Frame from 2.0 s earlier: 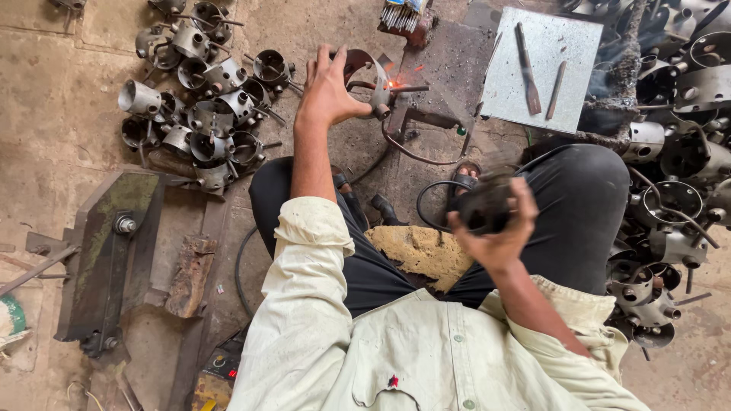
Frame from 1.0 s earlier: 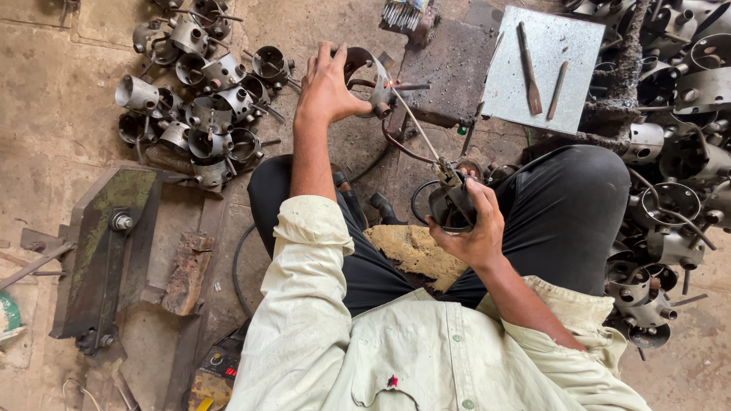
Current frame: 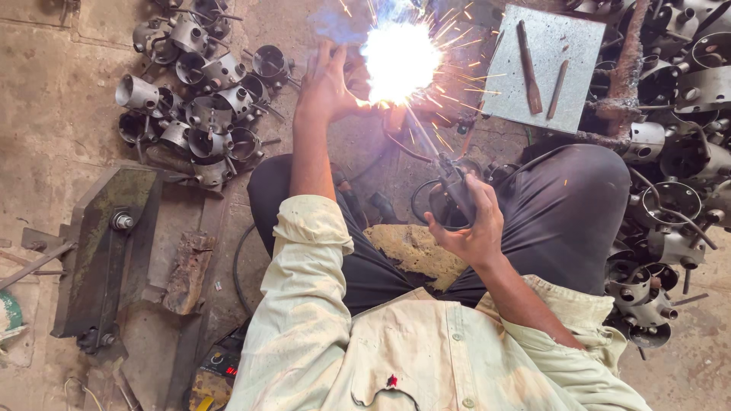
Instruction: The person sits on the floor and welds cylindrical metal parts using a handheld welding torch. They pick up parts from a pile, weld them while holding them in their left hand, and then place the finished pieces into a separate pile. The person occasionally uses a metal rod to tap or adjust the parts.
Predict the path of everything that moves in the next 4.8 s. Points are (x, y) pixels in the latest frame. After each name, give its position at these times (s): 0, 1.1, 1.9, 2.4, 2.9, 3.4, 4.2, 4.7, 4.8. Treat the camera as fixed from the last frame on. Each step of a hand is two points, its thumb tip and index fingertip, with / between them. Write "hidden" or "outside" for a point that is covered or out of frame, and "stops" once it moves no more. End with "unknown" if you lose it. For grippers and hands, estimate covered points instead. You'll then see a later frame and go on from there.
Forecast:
perforated steel cylinder with rods: (363, 78) (339, 92) (251, 84) (197, 80) stops
perforated steel cylinder with rods: hidden hidden hidden hidden hidden hidden (647, 313) (729, 179) (601, 139)
black welding electrode holder with rod: (456, 194) (623, 275) (607, 278) (569, 278) (605, 248) (591, 258) (591, 258) hidden hidden
left hand: (367, 112)/(341, 44) (338, 114)/(317, 59) (246, 44)/(229, 42) (234, 20)/(219, 8) (279, 18)/(267, 2) (318, 23)/(311, 11) (355, 43)/(357, 34) (378, 49)/(393, 45) (360, 61)/(398, 60)
right hand: (427, 212)/(470, 173) (641, 263)/(608, 260) (628, 273)/(600, 279) (578, 268)/(562, 264) (614, 234)/(602, 232) (635, 257)/(601, 248) (631, 307)/(650, 314) (683, 242)/(716, 222) (630, 206)/(639, 182)

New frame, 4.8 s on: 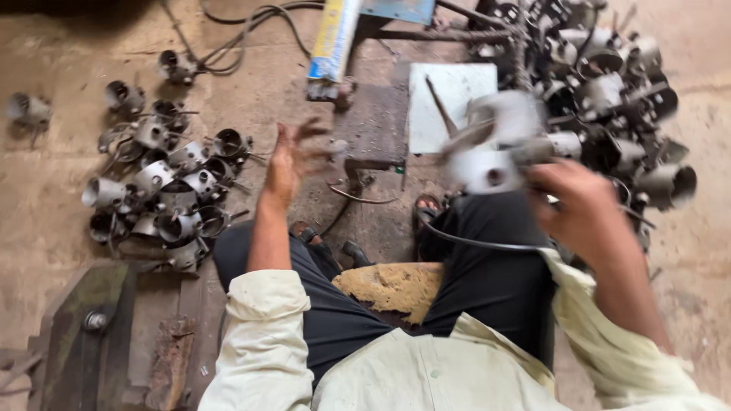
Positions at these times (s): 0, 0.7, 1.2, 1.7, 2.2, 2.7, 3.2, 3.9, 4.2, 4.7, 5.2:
perforated steel cylinder with rods: (493, 143) (329, 140) (339, 137) (338, 142) (338, 142) (332, 138) (330, 142) (336, 152) (345, 166) (331, 146) (328, 145)
long flat-tipped metal chisel: (441, 106) (441, 106) (455, 85) (427, 121) (408, 139) (387, 128) (386, 129) (449, 93) (446, 99) (449, 98) (400, 129)
left hand: (280, 123)/(320, 115) (332, 175)/(311, 105) (337, 169)/(336, 107) (335, 176)/(322, 109) (338, 175)/(321, 108) (337, 176)/(321, 108) (330, 172)/(316, 109) (346, 151)/(302, 126) (343, 140)/(329, 130) (301, 148)/(300, 136) (338, 165)/(297, 120)
right hand: (535, 193)/(532, 171) (429, 88)/(423, 85) (462, 93)/(463, 93) (409, 120)/(413, 111) (392, 140)/(383, 128) (388, 135)/(377, 124) (391, 136)/(379, 124) (439, 94)/(441, 86) (436, 100)/(437, 91) (445, 93)/(456, 79) (388, 129)/(396, 117)

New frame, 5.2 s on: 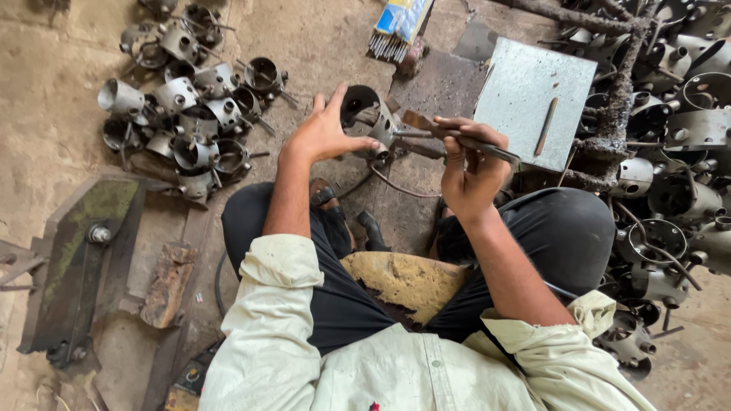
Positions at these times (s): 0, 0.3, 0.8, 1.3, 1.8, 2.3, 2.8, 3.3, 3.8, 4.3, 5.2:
perforated steel cylinder with rods: (367, 119) (366, 116) (362, 116) (364, 114) (361, 112) (358, 110) (367, 110) (365, 116) (357, 116) (357, 107) (364, 115)
long flat-tipped metal chisel: (461, 137) (452, 134) (447, 122) (445, 118) (442, 128) (429, 141) (547, 112) (514, 106) (515, 121) stops
left hand: (373, 145)/(339, 80) (370, 152)/(340, 77) (368, 155)/(346, 75) (365, 155)/(349, 76) (360, 149)/(347, 72) (355, 143)/(343, 70) (370, 142)/(345, 67) (368, 160)/(337, 63) (360, 160)/(329, 66) (373, 121)/(327, 68) (363, 146)/(351, 97)
right hand: (451, 135)/(465, 125) (441, 130)/(449, 121) (438, 122)/(438, 114) (432, 120)/(425, 119) (431, 125)/(429, 121) (410, 137)/(410, 129) (552, 95)/(564, 82) (507, 126)/(517, 105) (507, 133)/(526, 113) (610, 278)/(610, 295) (647, 298)/(647, 291)

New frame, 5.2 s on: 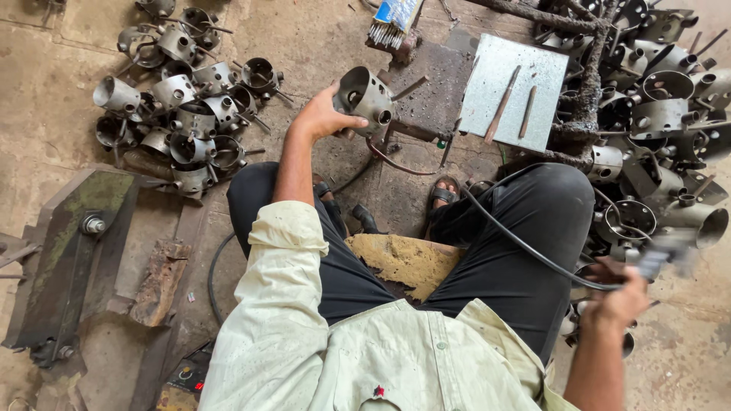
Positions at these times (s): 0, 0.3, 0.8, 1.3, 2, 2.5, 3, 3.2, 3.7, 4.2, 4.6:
black welding electrode holder with rod: (645, 263) (721, 247) (489, 211) (450, 210) (443, 204) (448, 206) stops
left hand: (364, 127)/(352, 84) (363, 128)/(349, 91) (361, 117)/(347, 92) (367, 105)/(346, 96) (368, 105)/(353, 99) (370, 108)/(352, 99) (371, 109)/(354, 101) (370, 108)/(354, 99) (367, 104)/(355, 101) (367, 104)/(349, 87) (367, 105)/(352, 104)
right hand: (626, 267)/(625, 262) outside (449, 222)/(503, 190) (429, 222)/(472, 182) (427, 219)/(465, 177) (428, 218)/(469, 179) (428, 218)/(468, 178) (427, 219)/(467, 177) (425, 216)/(469, 175) (425, 215)/(471, 174) (426, 219)/(451, 180)

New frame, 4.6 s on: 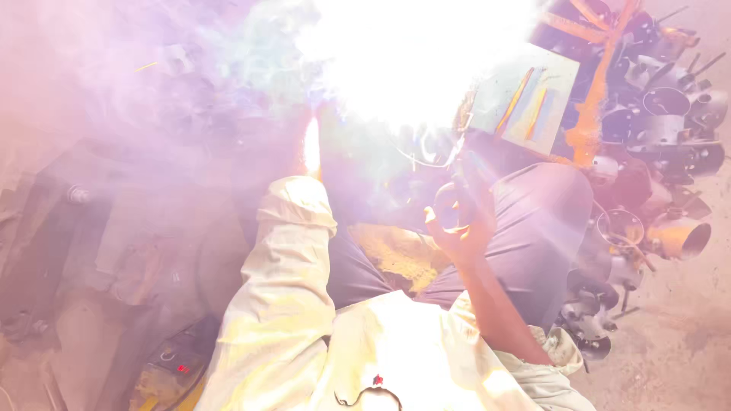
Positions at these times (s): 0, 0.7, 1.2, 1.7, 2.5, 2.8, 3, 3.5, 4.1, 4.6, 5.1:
perforated steel cylinder with rods: (376, 88) (378, 86) (411, 94) (399, 81) (377, 76) (377, 75) (368, 79) (366, 87) stops
black welding electrode holder with rod: (457, 196) (500, 196) (544, 190) (557, 192) (514, 204) (492, 200) (491, 186) (464, 174) (452, 174) (451, 175) (446, 173)
left hand: (374, 90)/(358, 88) (393, 99)/(357, 45) (381, 76)/(397, 68) (396, 99)/(392, 89) (364, 89)/(376, 68) (360, 77)/(366, 64) (349, 74)/(355, 63) (346, 87)/(349, 77) stops
right hand: (430, 212)/(460, 173) (460, 205)/(531, 180) (493, 198)/(567, 187) (505, 196)/(579, 189) (474, 216)/(548, 185) (457, 212)/(524, 186) (457, 200)/(518, 169) (443, 193)/(488, 154) (432, 191)/(475, 154) (430, 191)/(474, 154) (428, 190)/(466, 151)

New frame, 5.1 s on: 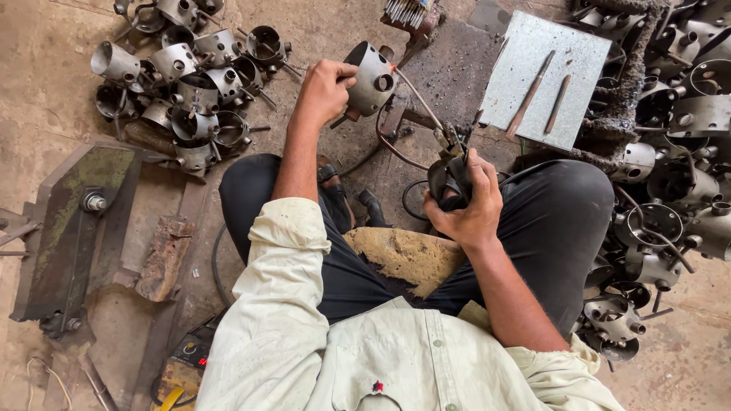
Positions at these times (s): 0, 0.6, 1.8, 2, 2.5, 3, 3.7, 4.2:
perforated steel cylinder with rods: (368, 78) (369, 77) (367, 76) (368, 74) (327, 52) (152, 40) hidden hidden
black welding electrode holder with rod: (451, 175) (452, 173) (474, 170) (474, 170) (546, 162) (555, 156) (544, 269) (522, 282)
left hand: (352, 80)/(356, 68) (340, 85)/(356, 67) (351, 79)/(355, 66) (352, 80)/(355, 66) (315, 49)/(311, 37) outside outside (317, 61)/(317, 44)
right hand: (433, 191)/(472, 152) (431, 190)/(472, 151) (441, 182)/(501, 155) (443, 184)/(501, 157) (494, 170)/(573, 160) (518, 169)/(584, 152) (561, 270)/(527, 258) (542, 278)/(529, 267)

